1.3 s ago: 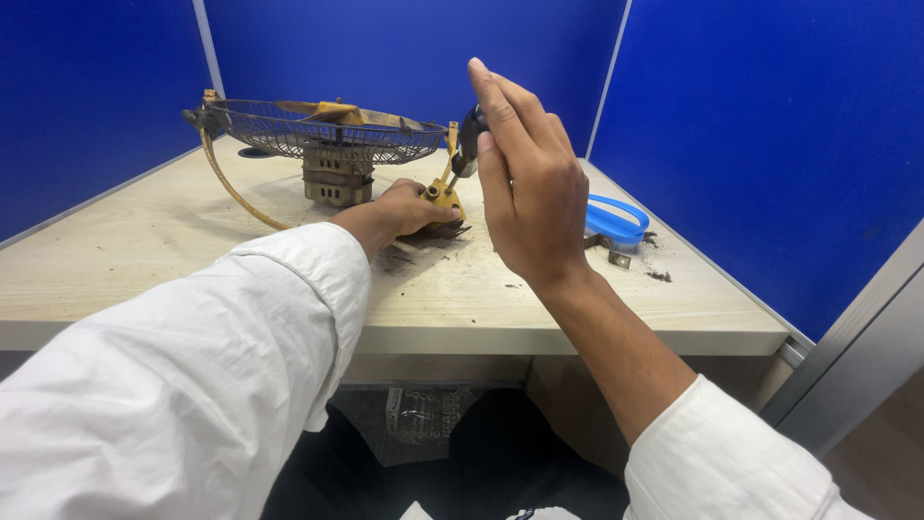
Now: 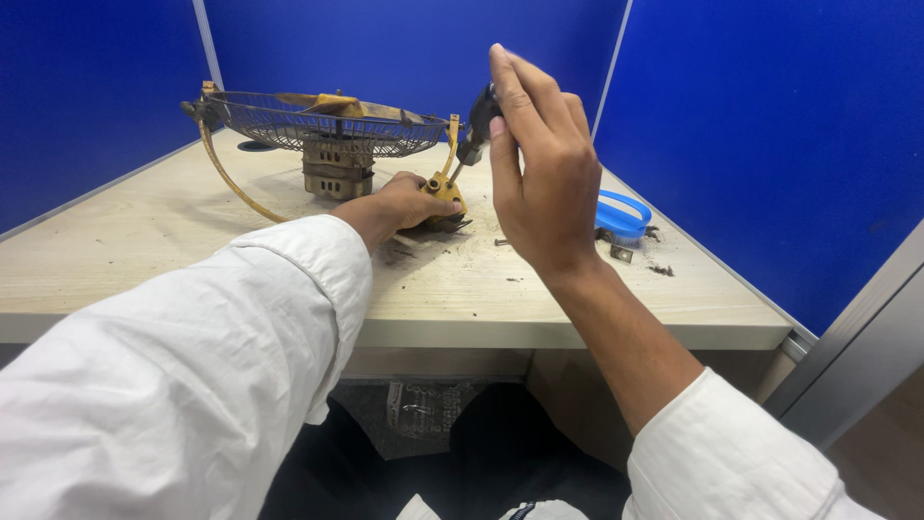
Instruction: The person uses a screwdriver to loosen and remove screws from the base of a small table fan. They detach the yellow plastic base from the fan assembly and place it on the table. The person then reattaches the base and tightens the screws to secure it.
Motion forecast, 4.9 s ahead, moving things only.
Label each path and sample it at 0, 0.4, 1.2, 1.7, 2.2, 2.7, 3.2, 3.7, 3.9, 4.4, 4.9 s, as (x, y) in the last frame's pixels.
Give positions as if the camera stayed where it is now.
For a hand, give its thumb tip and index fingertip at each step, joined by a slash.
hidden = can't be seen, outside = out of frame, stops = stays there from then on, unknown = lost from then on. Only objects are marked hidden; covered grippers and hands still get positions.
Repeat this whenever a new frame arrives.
black-handled screwdriver: (475, 133) (473, 133) (483, 134) (482, 134) (494, 144) (484, 144) (493, 147) (481, 144) (474, 137) (471, 142) (478, 138)
right hand: (493, 119)/(491, 60) (481, 119)/(481, 53) (485, 109)/(506, 39) (484, 120)/(510, 43) (480, 151)/(528, 59) (499, 134)/(534, 40) (508, 145)/(547, 66) (480, 119)/(499, 47) (488, 111)/(511, 34) (478, 119)/(499, 51) (506, 114)/(514, 59)

